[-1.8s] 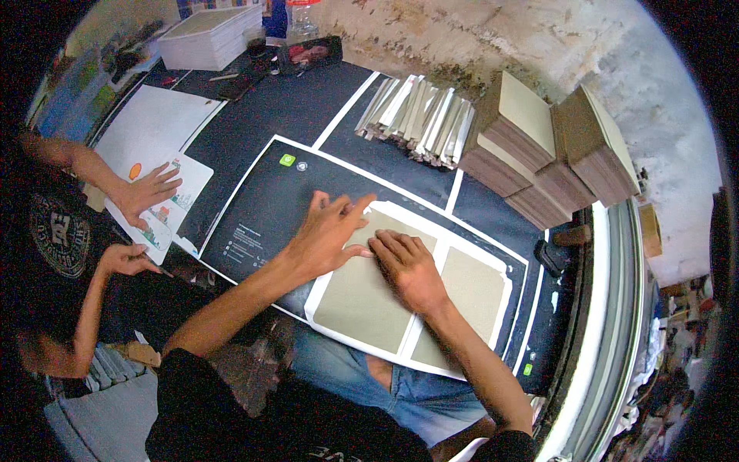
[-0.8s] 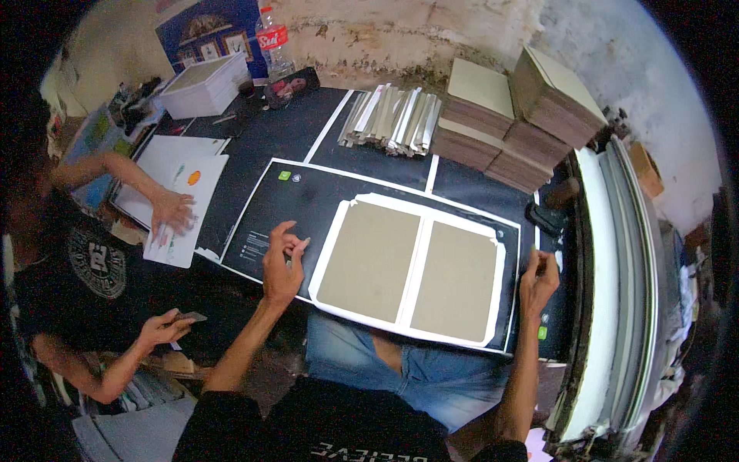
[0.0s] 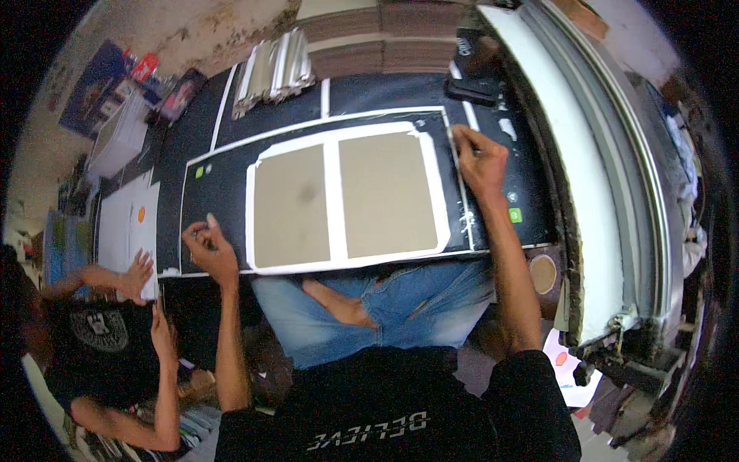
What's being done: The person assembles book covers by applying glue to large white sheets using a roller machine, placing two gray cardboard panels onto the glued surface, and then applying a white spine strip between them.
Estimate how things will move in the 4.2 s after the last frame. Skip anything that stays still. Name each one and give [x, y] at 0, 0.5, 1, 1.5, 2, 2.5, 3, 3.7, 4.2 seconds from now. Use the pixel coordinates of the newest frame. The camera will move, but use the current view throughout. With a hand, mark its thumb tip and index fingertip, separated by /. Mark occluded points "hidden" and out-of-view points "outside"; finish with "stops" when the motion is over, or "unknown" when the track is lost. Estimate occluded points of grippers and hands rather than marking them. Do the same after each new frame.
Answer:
white book cover with two gray panels: [336, 200] [336, 200] [336, 200] [336, 202] [317, 201] [246, 219] [185, 226] [147, 236] [147, 236]
left hand: [211, 218]/[205, 225] [209, 256]/[208, 257] [252, 272]/[269, 275] [257, 278]/[256, 274] [224, 271]/[238, 255] [199, 271]/[190, 265] [160, 270]/[134, 276] [372, 201]/[393, 177] [336, 221]/[355, 187]
right hand: [457, 135]/[455, 130] [482, 164]/[491, 151] [494, 222]/[491, 212] [455, 240]/[479, 214] [441, 220]/[457, 210] [371, 270]/[384, 234] [392, 220]/[422, 171] [409, 114]/[436, 95] [321, 197]/[358, 136]

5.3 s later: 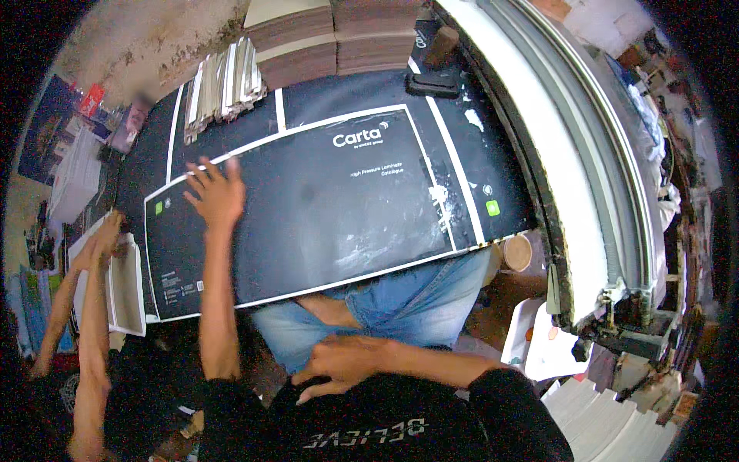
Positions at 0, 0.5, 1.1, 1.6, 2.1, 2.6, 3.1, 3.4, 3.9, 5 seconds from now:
white sheet with printed front: [554, 344] [554, 344] [562, 357] [561, 359] hidden [636, 151] [634, 147] [634, 145] hidden [655, 153]
left hand: [244, 158]/[213, 148] [449, 277]/[457, 266] [346, 123]/[346, 130] [353, 129]/[349, 137] [599, 142]/[563, 154] [592, 93]/[588, 113] [530, 106]/[516, 137] [525, 126]/[513, 113] [588, 154]/[607, 130] [565, 115]/[594, 101]
right hand: [311, 369]/[293, 351] [446, 327]/[451, 321] [522, 341]/[550, 331] [547, 354]/[551, 350] unknown

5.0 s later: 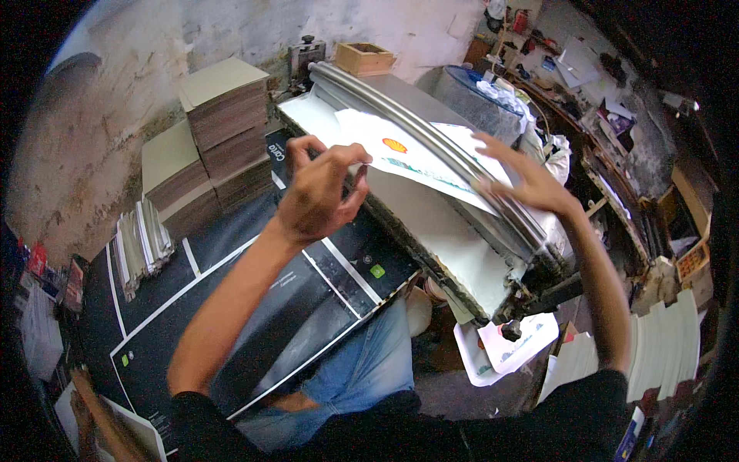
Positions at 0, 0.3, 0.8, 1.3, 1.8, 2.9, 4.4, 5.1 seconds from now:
white sheet with printed front: [421, 159] [336, 176] [260, 336] [250, 325] [251, 326] [240, 338] [232, 337] [246, 330]
left hand: [355, 176]/[360, 155] [234, 207]/[188, 174] [153, 353]/[129, 317] [245, 364]/[232, 331] [260, 370]/[244, 331] [208, 393]/[191, 359] [213, 397]/[189, 370] [250, 344]/[233, 294]
right hand: [479, 183]/[474, 134] [490, 234]/[488, 204] [315, 227]/[305, 212] [265, 248]/[258, 219] [348, 372]/[350, 356] [281, 424]/[275, 406] [191, 351]/[165, 333] [290, 279]/[271, 246]

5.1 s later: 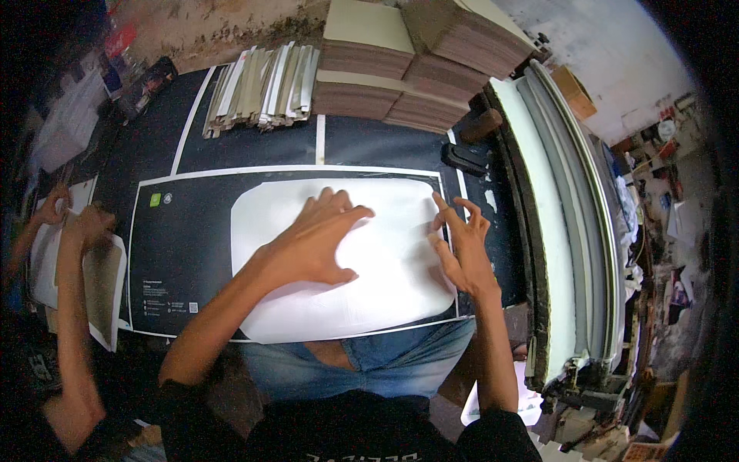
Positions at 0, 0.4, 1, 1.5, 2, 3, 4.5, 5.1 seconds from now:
gray cardboard panel: [367, 23] [367, 23] [365, 21] [379, 65] [340, 183] [284, 260] stops
left hand: [345, 277]/[363, 215] [348, 273]/[372, 203] [353, 64]/[344, 27] [322, 90]/[346, 76] [269, 267]/[260, 242] [278, 310]/[233, 260] [306, 266]/[284, 215] [323, 259]/[311, 217]
right hand: [431, 243]/[434, 199] [414, 213]/[420, 174] [374, 121]/[385, 77] [417, 125]/[446, 58] [344, 268]/[355, 220] [333, 287]/[345, 273] [338, 293]/[350, 277] [340, 289]/[346, 278]

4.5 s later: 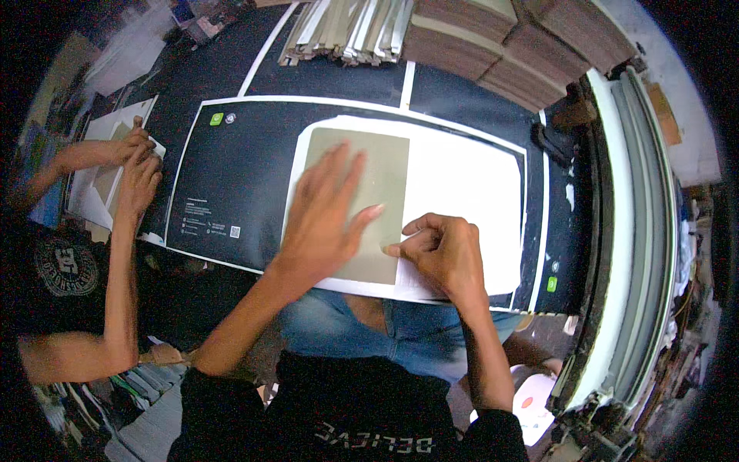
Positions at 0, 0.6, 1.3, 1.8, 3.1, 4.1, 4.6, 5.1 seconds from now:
gray cardboard panel: outside outside outside outside [486, 190] [467, 217] stops
left hand: [369, 213]/[356, 152] [388, 210]/[384, 162] outside [421, 5]/outside [437, 228]/[435, 187] [415, 281]/[417, 226] [421, 261]/[436, 178] [430, 245]/[437, 171]
right hand: [396, 250]/[412, 236] [399, 246]/[408, 236] [462, 256]/[473, 238] [468, 262]/[479, 250] [513, 243]/[519, 233] [498, 262]/[513, 247] [497, 263]/[510, 251] [496, 266]/[510, 255]

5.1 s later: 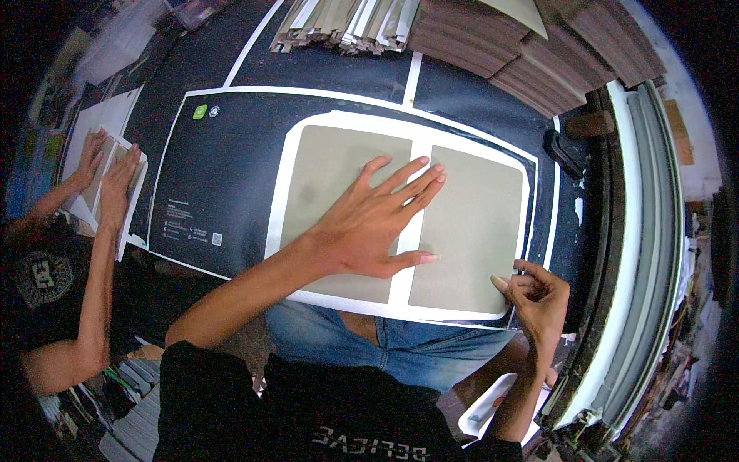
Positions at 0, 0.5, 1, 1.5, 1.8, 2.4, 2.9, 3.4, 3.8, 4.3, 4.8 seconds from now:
narrow white spine strip: hidden hidden hidden hidden hidden hidden [332, 84] [483, 250] [491, 263] [557, 245] [480, 218]
left hand: [429, 258]/[443, 178] [428, 259]/[446, 178] [424, 256]/[443, 178] [425, 260]/[444, 179] [414, 175]/[419, 151] [288, 33]/[273, 34] [314, 123]/[319, 114] [400, 288]/[408, 272] [396, 309]/[410, 295] [414, 272]/[408, 274] [393, 193]/[396, 166]
right hand: [497, 280]/[512, 268] [501, 281]/[518, 269] [456, 297]/[498, 223] [455, 297]/[499, 220] [450, 297]/[496, 225] [454, 298]/[499, 226] [457, 287]/[488, 235] [488, 244]/[478, 239] [491, 273]/[481, 253] [501, 270]/[491, 270] [453, 276]/[459, 268]

